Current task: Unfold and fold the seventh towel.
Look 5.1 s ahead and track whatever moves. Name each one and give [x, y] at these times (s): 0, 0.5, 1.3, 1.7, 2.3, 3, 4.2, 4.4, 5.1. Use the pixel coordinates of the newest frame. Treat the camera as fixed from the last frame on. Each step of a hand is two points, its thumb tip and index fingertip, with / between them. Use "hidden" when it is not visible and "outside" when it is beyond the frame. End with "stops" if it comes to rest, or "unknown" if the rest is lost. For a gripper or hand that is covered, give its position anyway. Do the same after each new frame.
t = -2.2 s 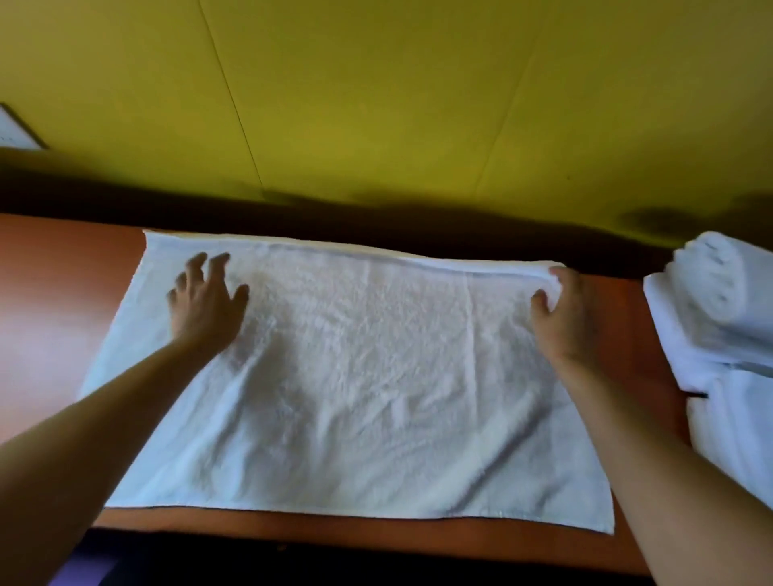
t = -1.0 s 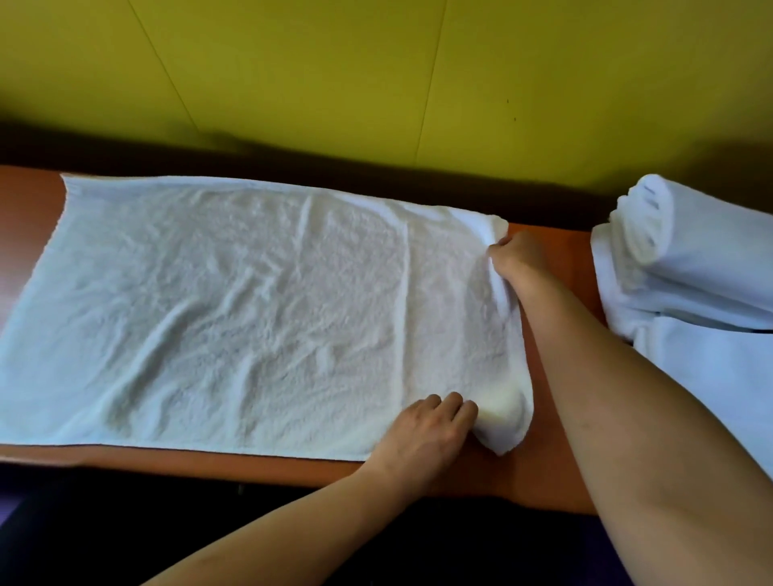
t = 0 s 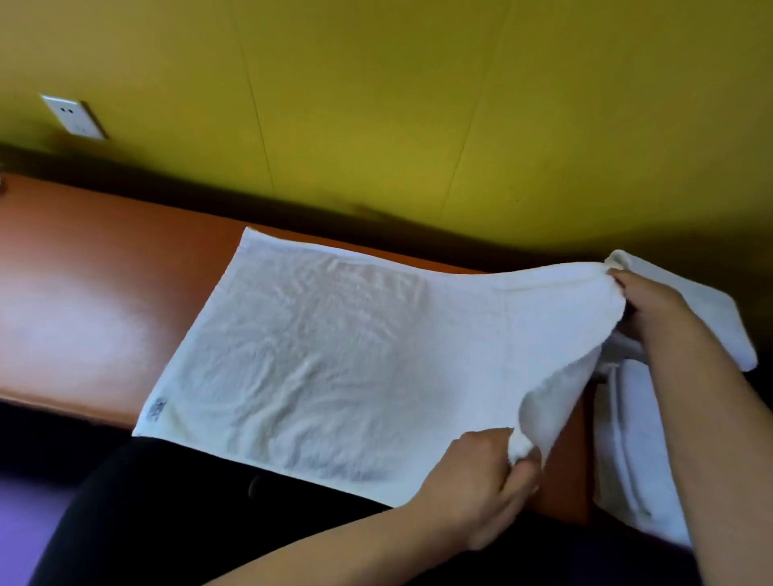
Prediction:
off-white terry towel: [384, 369] [330, 360] [281, 360] [281, 357] [276, 388] [271, 387] [301, 346] [313, 351] [341, 372]
left hand: [535, 446]/[519, 476] [297, 393]/[313, 420] [146, 413]/[141, 441] [157, 420]/[128, 424] [140, 454]/[144, 453] [128, 395]/[127, 394] [320, 418]/[331, 389] [327, 423]/[327, 392] [295, 502]/[320, 449]
right hand: [599, 268]/[601, 278] [432, 210]/[429, 211] [277, 273]/[288, 258] [352, 426]/[378, 434] [390, 473]/[392, 461] [408, 407]/[416, 404] [367, 341]/[365, 322] [372, 361]/[378, 341] [343, 446]/[372, 417]

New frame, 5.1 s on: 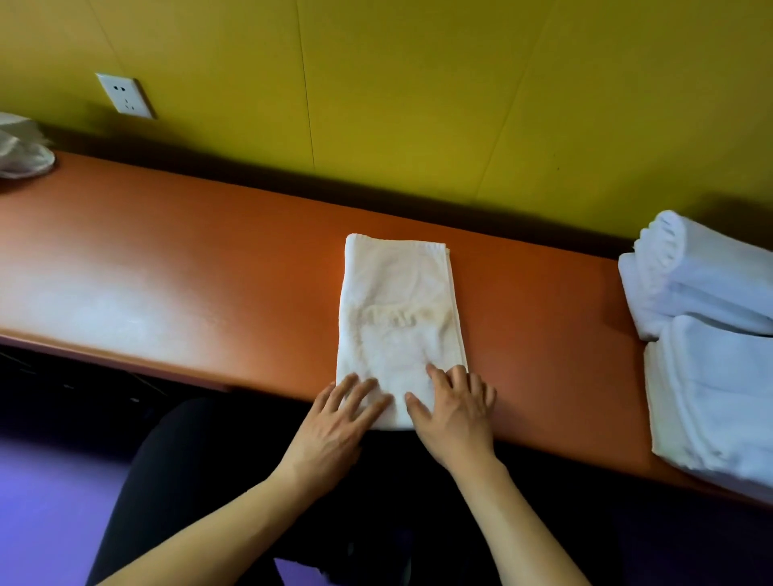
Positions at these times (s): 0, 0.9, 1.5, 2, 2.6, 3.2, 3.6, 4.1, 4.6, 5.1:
off-white terry towel: [399, 326] [399, 365] [391, 338] [390, 348] [521, 371] outside outside outside outside outside
left hand: [360, 448]/[380, 401] [347, 365]/[329, 350] [343, 308]/[323, 298] [337, 331]/[325, 340] [456, 359]/[440, 341] [739, 358]/[707, 336] [737, 385]/[706, 354] outside outside/[762, 371] [729, 417]/[728, 376]
right hand: [405, 395]/[428, 372] [454, 377]/[458, 366] [440, 302]/[454, 304] [445, 339]/[451, 364] [588, 362]/[579, 372] outside outside outside outside [772, 436]/outside

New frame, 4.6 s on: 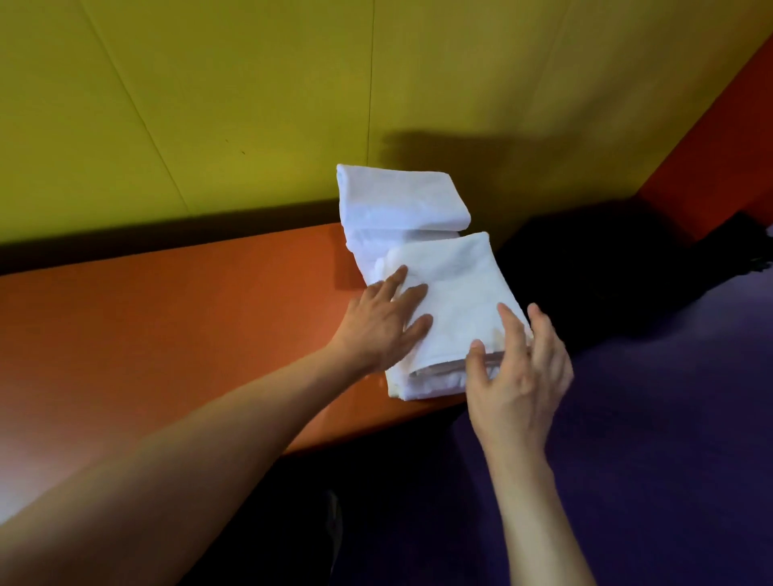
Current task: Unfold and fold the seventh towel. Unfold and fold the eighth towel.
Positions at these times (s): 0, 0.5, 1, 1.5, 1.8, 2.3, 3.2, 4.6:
off-white terry towel: [454, 300] [443, 286] stops
left hand: [428, 315]/[423, 286] [369, 352]/[369, 311] [65, 453]/[65, 397] outside outside outside outside outside
right hand: [478, 345]/[505, 314] [416, 349]/[429, 315] [176, 392]/[172, 345] outside outside outside outside outside

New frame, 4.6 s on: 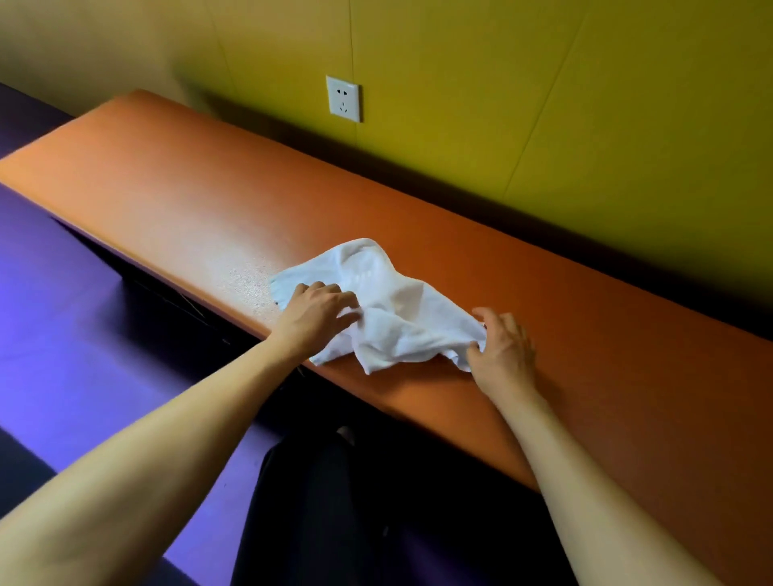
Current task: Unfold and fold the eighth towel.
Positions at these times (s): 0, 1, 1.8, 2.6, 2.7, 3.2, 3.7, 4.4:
thin white towel: [380, 308] [476, 364] [519, 422] [485, 410] [483, 416] [497, 405] [516, 391] [532, 380]
left hand: [359, 314]/[356, 304] [480, 300]/[468, 307] [711, 359]/[636, 345] [299, 237]/[314, 232] [293, 235]/[297, 239] [320, 226]/[301, 222] [410, 222]/[399, 223] [460, 284]/[442, 257]
right hand: [475, 346]/[477, 314] [605, 349]/[589, 336] [606, 439]/[658, 478] outside outside outside outside [719, 381]/[733, 364]

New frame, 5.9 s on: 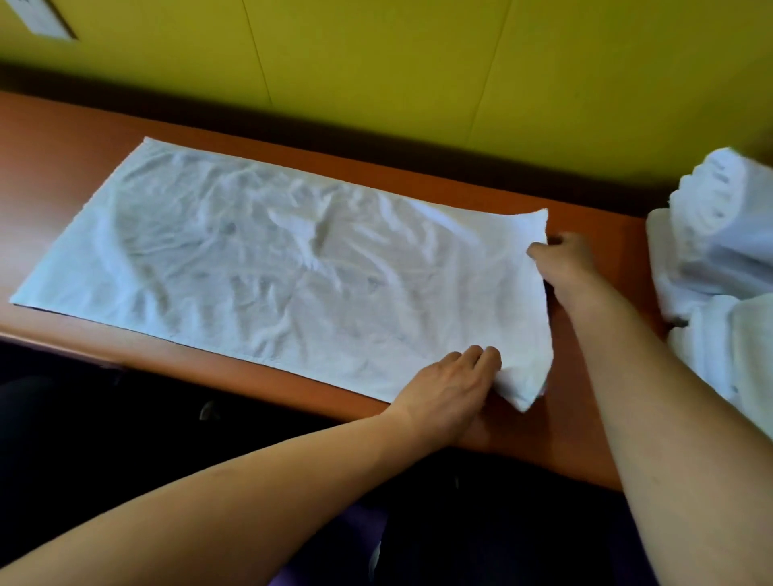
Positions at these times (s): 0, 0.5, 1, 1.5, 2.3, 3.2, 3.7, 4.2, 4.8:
thin white towel: [308, 263] [329, 287] [227, 274] [168, 278] [188, 273] [165, 329] [208, 293] [220, 296] [309, 301]
left hand: [475, 390]/[483, 369] [504, 365]/[492, 392] [173, 267]/[174, 313] [18, 274]/[48, 303] [49, 294]/[43, 309] outside [37, 220]/[59, 239] [223, 325]/[234, 307] [281, 357]/[289, 314]
right hand: [533, 249]/[534, 246] [575, 191]/[583, 200] [318, 95]/[316, 103] [145, 96]/[152, 105] [278, 345]/[309, 358] [355, 375]/[350, 349] [355, 239]/[359, 253] [312, 277]/[299, 265] [307, 391]/[329, 377]

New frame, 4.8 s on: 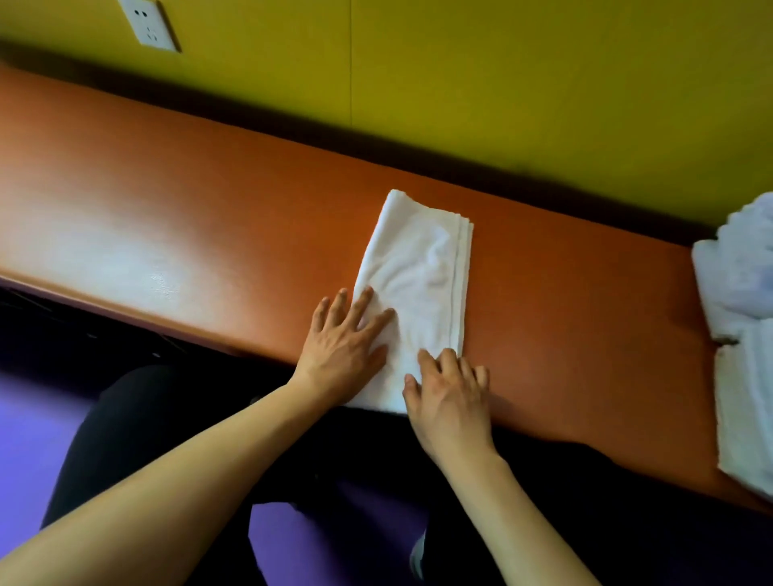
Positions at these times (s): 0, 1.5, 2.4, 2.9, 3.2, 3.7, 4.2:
thin white towel: [411, 302] [395, 310] [415, 378] [627, 448] outside outside outside
left hand: [385, 350]/[386, 313] [345, 321]/[328, 254] [364, 377]/[356, 342] [566, 430]/[539, 360] outside outside outside
right hand: [412, 381]/[425, 371] [434, 290]/[440, 295] [460, 376]/[461, 386] [729, 458]/[696, 451] outside outside outside

